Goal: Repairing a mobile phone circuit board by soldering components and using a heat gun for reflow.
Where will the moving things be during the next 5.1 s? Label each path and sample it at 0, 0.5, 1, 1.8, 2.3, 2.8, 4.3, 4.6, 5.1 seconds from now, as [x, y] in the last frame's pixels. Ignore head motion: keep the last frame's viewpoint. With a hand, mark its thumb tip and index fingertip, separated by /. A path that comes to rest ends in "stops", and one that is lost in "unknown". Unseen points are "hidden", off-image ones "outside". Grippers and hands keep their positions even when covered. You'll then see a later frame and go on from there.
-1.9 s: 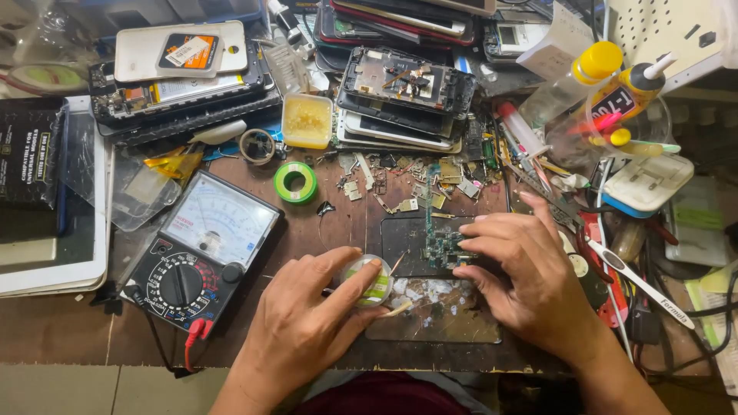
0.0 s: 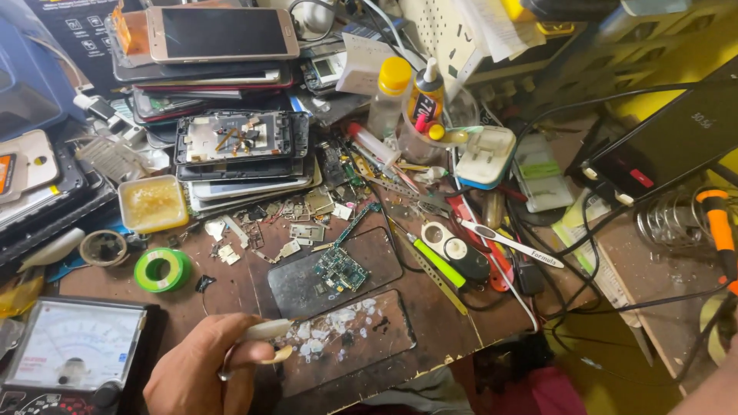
white desoldering wick spool with green label: [268, 330] [284, 318] [289, 316] [304, 305] [302, 304] [301, 305] [308, 322] stops
orange soldering iron: [717, 221] [578, 282] [488, 321] [347, 322] [343, 314] [336, 316] [335, 341] [336, 336] [334, 329]
metal tweezers: [227, 363] [253, 372] [177, 339] [205, 331] [206, 330] [205, 331] [203, 345] [244, 289] [261, 284]
left hand: [258, 336]/[259, 323] [255, 340]/[270, 319] [287, 321]/[296, 319] [309, 310]/[317, 309] [308, 313]/[317, 309] [306, 314]/[315, 310] [200, 344]/[276, 291] [284, 282]/[284, 279] [285, 283]/[285, 276]

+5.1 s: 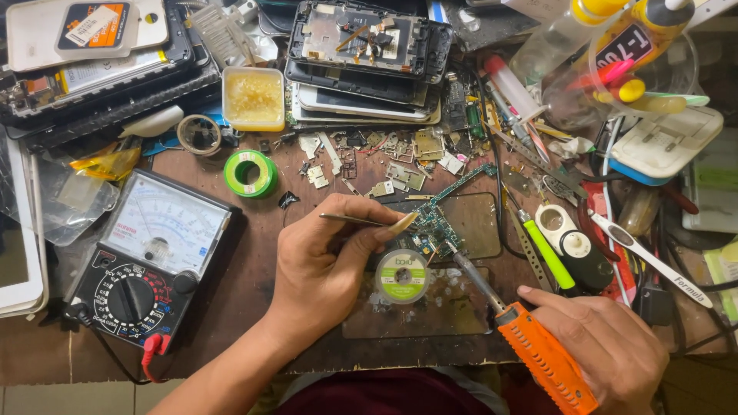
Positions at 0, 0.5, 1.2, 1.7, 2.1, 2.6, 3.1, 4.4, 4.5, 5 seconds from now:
right hand: [535, 313]/[524, 311] [540, 317]/[523, 314] [544, 320]/[524, 318] [538, 322]/[525, 317] stops

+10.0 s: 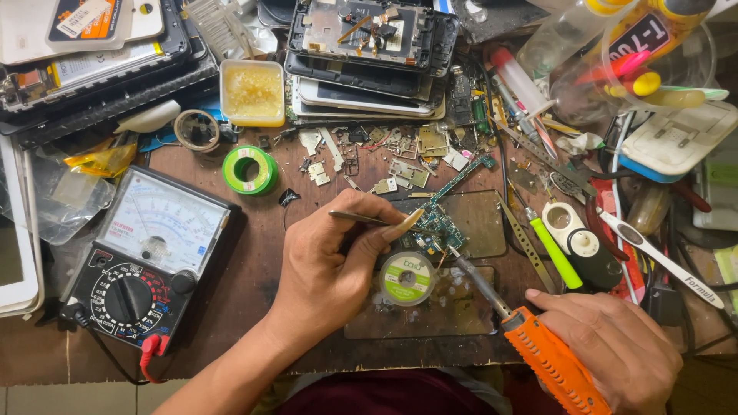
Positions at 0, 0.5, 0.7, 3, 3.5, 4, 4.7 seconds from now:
orange soldering iron: [532, 335] [541, 343] [577, 346] hidden hidden hidden hidden
metal tweezers: [366, 218] [366, 217] [362, 221] [313, 307] [312, 317] [313, 330] [308, 323]
left hand: [395, 224]/[393, 225] [392, 223]/[395, 222] [399, 230]/[397, 225] [332, 296]/[328, 290] [327, 297]/[331, 294] [321, 312]/[330, 309] [325, 335]/[326, 324]
right hand: [542, 325]/[530, 318] [543, 349]/[538, 323] [561, 346]/[569, 316] unknown

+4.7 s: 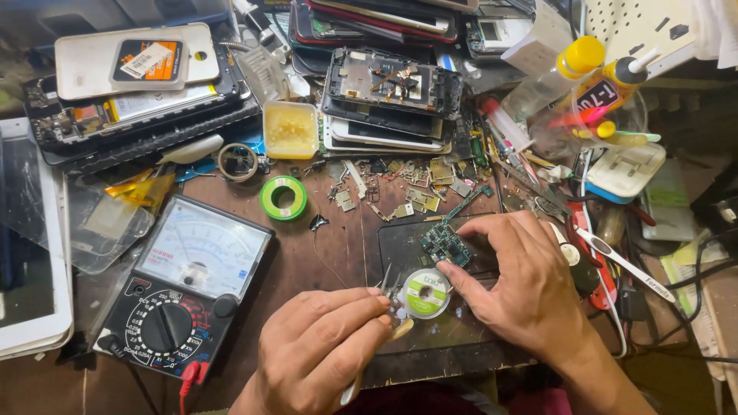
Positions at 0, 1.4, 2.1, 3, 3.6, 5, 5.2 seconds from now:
green phone circuit board: [445, 244] [462, 247] stops
metal tweezers: [371, 323] [377, 312] [380, 310] [490, 311] [506, 256] [514, 249] [543, 241]
left hand: [389, 331]/[387, 323] [384, 309]/[390, 304] [384, 307]/[393, 302] [405, 337]/[378, 323] [407, 310]/[392, 298] [382, 279]/[387, 265] [410, 230]/[417, 214]
right hand: [443, 265]/[466, 236] [468, 267]/[485, 223] [491, 260]/[514, 216] [458, 299]/[470, 280] [463, 258]/[479, 245] [463, 259]/[481, 248] [476, 246]/[498, 233]

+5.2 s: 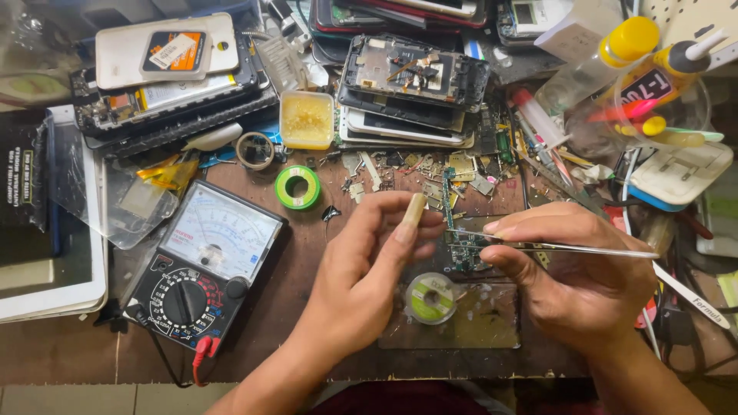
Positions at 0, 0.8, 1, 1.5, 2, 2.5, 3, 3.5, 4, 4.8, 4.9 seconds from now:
metal tweezers: [553, 246] [528, 219] [530, 216] [541, 210] [538, 200] [540, 211] [540, 208] [543, 233] [545, 219] [553, 200] [552, 203]
left hand: [410, 225]/[422, 210] [422, 205]/[430, 203] [426, 210]/[430, 201] [427, 214]/[427, 202] [428, 210]/[429, 200] [434, 215]/[432, 214] [432, 211]/[442, 221] [424, 203]/[435, 212] [424, 204]/[437, 215] [439, 216]/[445, 230] [441, 218]/[444, 232]
right hand: [481, 246]/[505, 234] [470, 225]/[490, 209] [473, 225]/[490, 211] [499, 218]/[516, 206] [492, 210]/[508, 202] [485, 221]/[507, 213] [484, 219]/[506, 211] [485, 230]/[516, 220] [490, 218]/[521, 212] [504, 199]/[521, 200] [500, 205]/[524, 201]

